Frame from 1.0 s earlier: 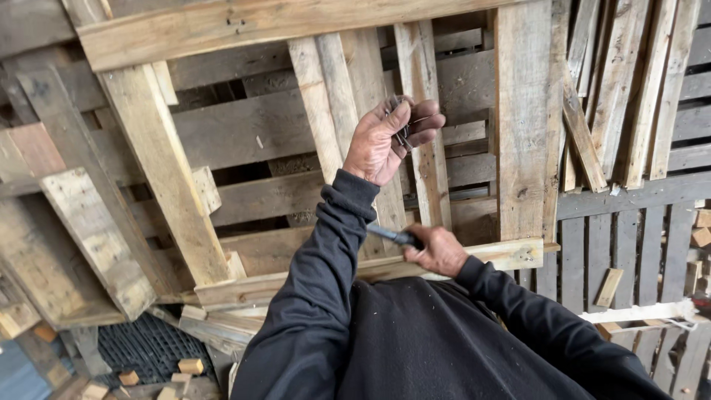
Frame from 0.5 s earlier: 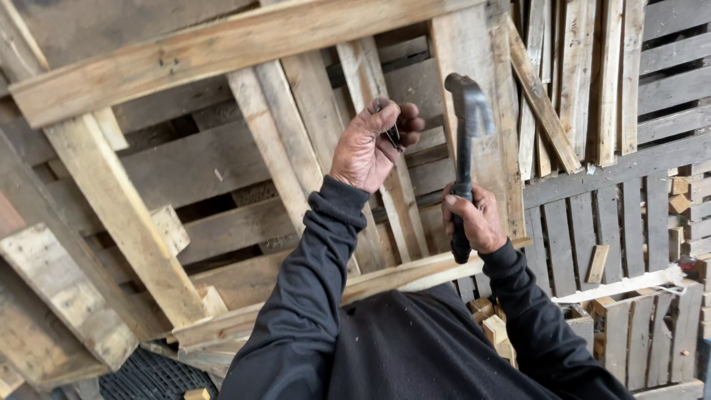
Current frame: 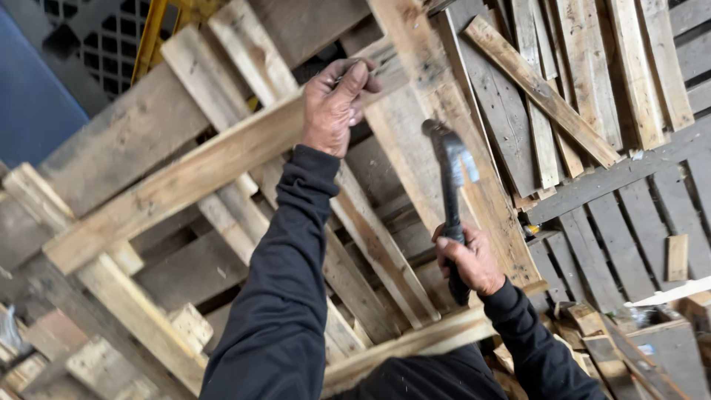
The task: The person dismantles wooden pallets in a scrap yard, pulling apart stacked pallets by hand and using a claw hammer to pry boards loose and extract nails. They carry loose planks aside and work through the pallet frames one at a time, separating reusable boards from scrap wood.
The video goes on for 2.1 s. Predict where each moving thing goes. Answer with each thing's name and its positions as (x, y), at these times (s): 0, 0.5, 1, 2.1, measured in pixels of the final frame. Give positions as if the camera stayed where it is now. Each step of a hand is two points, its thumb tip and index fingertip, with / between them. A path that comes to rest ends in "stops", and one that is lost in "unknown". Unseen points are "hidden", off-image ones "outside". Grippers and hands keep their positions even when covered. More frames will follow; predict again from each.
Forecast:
claw hammer with black handle: (451, 206) (453, 166) (476, 109) hidden
bunch of dark nails: (351, 76) (357, 71) (376, 52) (290, 40)
left hand: (357, 70)/(368, 70) (380, 58)/(379, 50) (388, 49)/(390, 33) (291, 28)/(298, 21)
right hand: (442, 239)/(438, 241) (448, 193)/(443, 201) (470, 168)/(462, 169) outside/(695, 89)

